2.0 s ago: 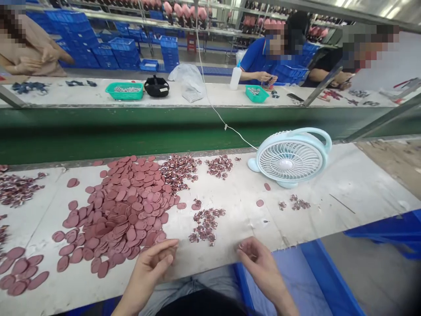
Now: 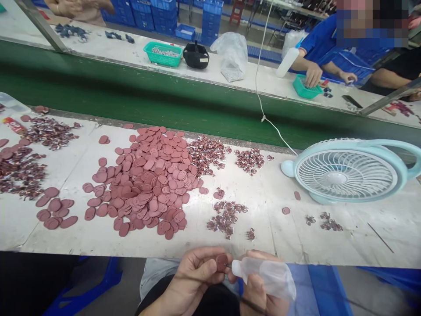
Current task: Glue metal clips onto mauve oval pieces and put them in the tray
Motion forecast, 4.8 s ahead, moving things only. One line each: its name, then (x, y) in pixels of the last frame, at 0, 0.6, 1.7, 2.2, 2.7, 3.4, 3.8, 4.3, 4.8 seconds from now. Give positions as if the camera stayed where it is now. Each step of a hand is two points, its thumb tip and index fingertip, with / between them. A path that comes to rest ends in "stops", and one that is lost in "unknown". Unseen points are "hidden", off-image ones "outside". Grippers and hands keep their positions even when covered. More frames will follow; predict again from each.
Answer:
clear glue bottle: (266, 275) (284, 258) (278, 229) stops
mauve oval piece: (221, 262) (221, 261) (216, 259) (222, 267) (223, 265) (273, 271) (273, 279) (250, 269) hidden
metal clip: (251, 233) (251, 233) (250, 253) (228, 263) (228, 261) (276, 268) (272, 276) (251, 267) hidden
mauve oval piece: hidden hidden hidden hidden hidden (182, 223) (182, 225) (182, 228) (182, 231)
left hand: (220, 259)/(227, 255) (219, 256)/(224, 252) (217, 259)/(216, 249) (224, 273)/(219, 265) (223, 266)/(218, 276) (183, 228)/(183, 219) unknown
right hand: (251, 268)/(250, 255) (285, 257)/(268, 246) (246, 252)/(244, 250) (223, 275)/(220, 268) (223, 271)/(220, 264) (274, 271)/(271, 266) (272, 279)/(270, 277) (251, 265)/(248, 264) unknown

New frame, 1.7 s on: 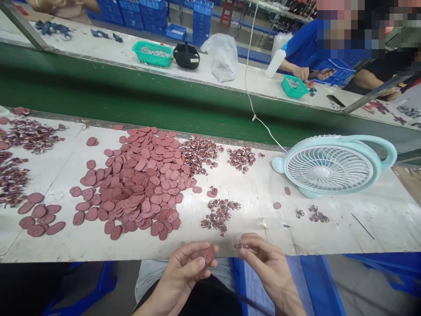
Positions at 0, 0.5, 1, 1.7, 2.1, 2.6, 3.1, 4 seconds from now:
clear glue bottle: (270, 223) (270, 223) (270, 223) (270, 223) (270, 223) (270, 223) (270, 223) (267, 251)
mauve oval piece: (209, 255) (215, 262) (216, 260) (265, 263) (266, 271) (245, 264) hidden hidden
metal clip: (241, 247) (221, 258) (221, 256) (268, 259) (266, 269) (246, 262) hidden hidden
mauve oval piece: hidden hidden hidden (175, 222) (175, 224) (175, 227) (175, 231) (220, 261)
left hand: (209, 255)/(209, 245) (216, 267)/(212, 261) (215, 261)/(211, 272) (176, 227)/(177, 219) unknown
right hand: (238, 247)/(237, 244) (216, 270)/(213, 264) (217, 266)/(214, 260) (266, 263)/(264, 258) (266, 271)/(264, 270) (246, 260)/(243, 259) unknown

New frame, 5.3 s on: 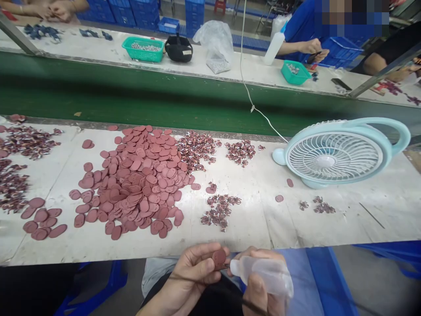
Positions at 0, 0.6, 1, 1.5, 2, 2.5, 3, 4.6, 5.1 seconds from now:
mauve oval piece: (219, 257) (200, 245) (197, 247) (206, 248) (216, 259) (214, 255) (214, 254) (246, 262) (247, 255)
metal clip: (223, 227) (223, 227) (225, 231) (235, 239) (222, 256) (220, 252) (220, 252) (247, 259) (249, 253)
left hand: (218, 259)/(219, 246) (197, 247)/(198, 236) (196, 250)/(198, 239) (206, 250)/(206, 238) (215, 266)/(210, 263) (215, 260)/(211, 266) (214, 259)/(211, 264) unknown

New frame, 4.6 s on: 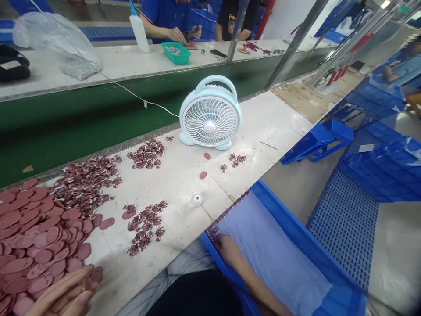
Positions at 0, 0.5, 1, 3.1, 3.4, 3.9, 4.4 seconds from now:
clear glue bottle: (195, 201) (195, 201) (195, 201) hidden (187, 222) (195, 203) (195, 203)
mauve oval piece: hidden hidden (123, 296) (127, 291) (129, 287) (111, 294) (119, 292)
metal clip: hidden hidden (158, 234) (158, 234) (158, 234) (158, 234) (173, 234)

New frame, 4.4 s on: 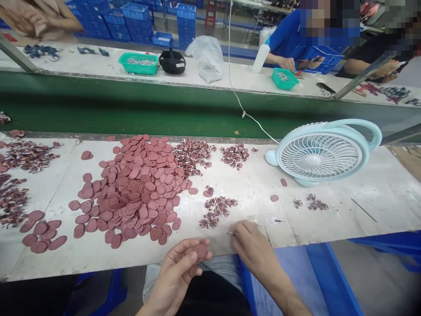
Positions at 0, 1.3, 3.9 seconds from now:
mauve oval piece: (201, 251) (213, 256) hidden
metal clip: (232, 233) (218, 252) hidden
left hand: (201, 250)/(197, 244) (213, 266)/(211, 271) (199, 244)/(193, 238)
right hand: (237, 235)/(230, 235) (215, 256)/(215, 259) unknown

